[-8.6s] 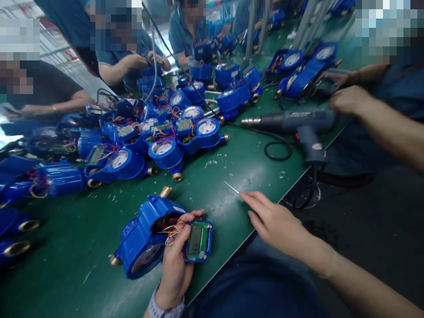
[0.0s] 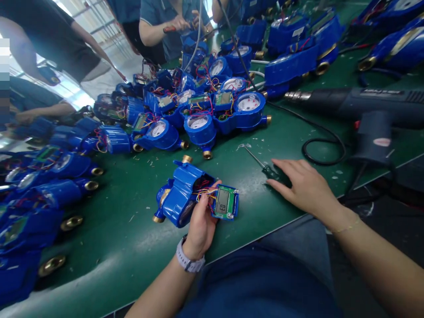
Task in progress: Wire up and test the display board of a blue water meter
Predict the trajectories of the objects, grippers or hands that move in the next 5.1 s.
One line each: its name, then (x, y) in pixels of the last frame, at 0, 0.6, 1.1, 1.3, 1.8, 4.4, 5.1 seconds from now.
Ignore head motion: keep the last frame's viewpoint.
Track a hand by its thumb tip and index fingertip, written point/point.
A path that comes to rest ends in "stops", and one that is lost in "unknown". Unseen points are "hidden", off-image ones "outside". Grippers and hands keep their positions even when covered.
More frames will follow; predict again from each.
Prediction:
green-handled screwdriver: (267, 170) (286, 205) (272, 243) (271, 258) (250, 271) hidden (294, 288)
LCD display board in blue holder: (225, 202) (225, 215) (222, 224) (221, 227) (219, 229) (212, 241) (219, 232)
left hand: (206, 190)/(218, 184) (200, 196)/(222, 194) (205, 205)/(220, 191) (198, 208)/(224, 197) (183, 215)/(222, 202) (136, 255)/(131, 283) (209, 251)/(205, 233)
right hand: (268, 179)/(271, 160) (294, 207)/(277, 193) (286, 247)/(263, 235) (279, 272)/(259, 250) (289, 302)/(249, 276) unknown

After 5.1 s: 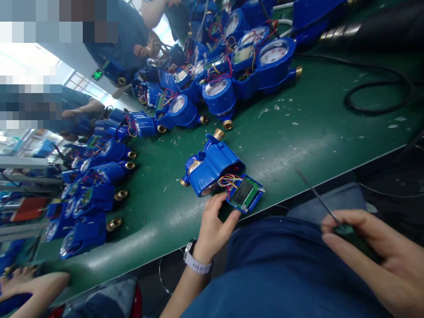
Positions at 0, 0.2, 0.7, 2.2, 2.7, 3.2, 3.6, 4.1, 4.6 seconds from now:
green-handled screwdriver: (338, 224) (292, 196) (274, 171) hidden (282, 233) (281, 235) (280, 236) (277, 237) (280, 242)
LCD display board in blue holder: (246, 194) (248, 190) (255, 180) (243, 198) (243, 199) (242, 200) (243, 203) stops
left hand: (238, 209)/(232, 195) (244, 206)/(240, 201) (255, 194)/(247, 183) (256, 221)/(249, 182) (256, 224)/(250, 183) (256, 228)/(248, 182) (261, 234)/(253, 183) (262, 236)/(255, 190) (259, 242)/(254, 187)
right hand: (320, 221)/(317, 219) (276, 212)/(286, 204) (258, 191)/(270, 180) unknown

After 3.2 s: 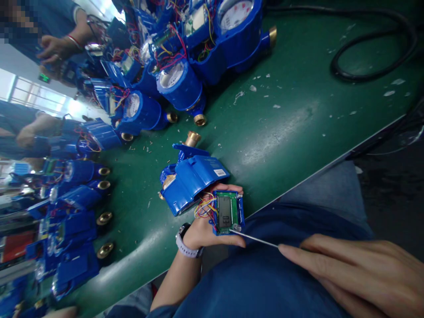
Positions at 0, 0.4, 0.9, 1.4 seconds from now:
left hand: (246, 248)/(231, 190) (253, 249)/(236, 191) (254, 252)/(240, 197) (251, 261)/(239, 194)

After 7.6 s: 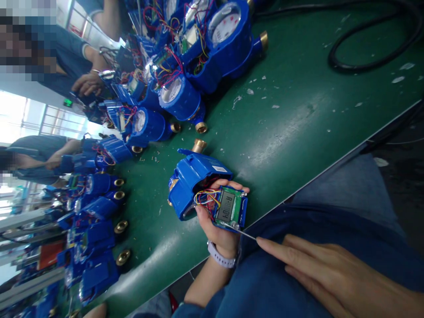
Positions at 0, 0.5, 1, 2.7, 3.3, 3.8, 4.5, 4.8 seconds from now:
green-handled screwdriver: (252, 238) (245, 233) (237, 228) (239, 229) hidden hidden hidden (280, 212)
left hand: (194, 203)/(226, 184) (192, 203)/(223, 184) (196, 209)/(227, 190) (198, 210)/(229, 185) (199, 214)/(227, 184) (196, 211)/(233, 190) (199, 211)/(229, 187) (197, 211)/(227, 190)
right hand: (310, 259)/(260, 246) (299, 251)/(247, 236) (290, 247)/(240, 228) (290, 253)/(243, 230) (282, 257)/(237, 226) (269, 251)/(229, 227) (265, 238)/(229, 214) (279, 215)/(257, 183)

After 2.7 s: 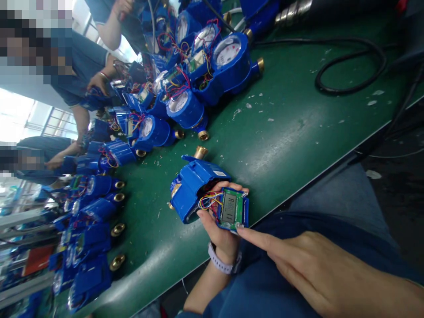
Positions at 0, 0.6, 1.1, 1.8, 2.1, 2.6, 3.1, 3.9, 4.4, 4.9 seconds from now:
green-handled screwdriver: (236, 231) hidden hidden hidden (273, 214) (280, 240) (270, 256) (236, 237) hidden hidden
LCD display board in blue holder: (233, 210) (234, 211) (234, 212) (235, 211) (234, 214) (232, 217) (232, 219) (234, 218) (232, 215) (232, 215)
left hand: (198, 209)/(227, 188) (199, 213)/(226, 188) (197, 210)/(231, 192) (199, 211)/(227, 190) (198, 211)/(226, 193) (193, 211)/(229, 185) (195, 201)/(233, 189) (196, 206)/(234, 191) (192, 213)/(230, 188) (195, 214)/(232, 192)
right hand: (283, 254)/(239, 231) (276, 259)/(234, 229) (264, 253)/(226, 229) (259, 238)/(227, 215) (272, 216)/(254, 187) (280, 243)/(259, 227) (288, 273)/(257, 244) (299, 266)/(243, 244) unknown

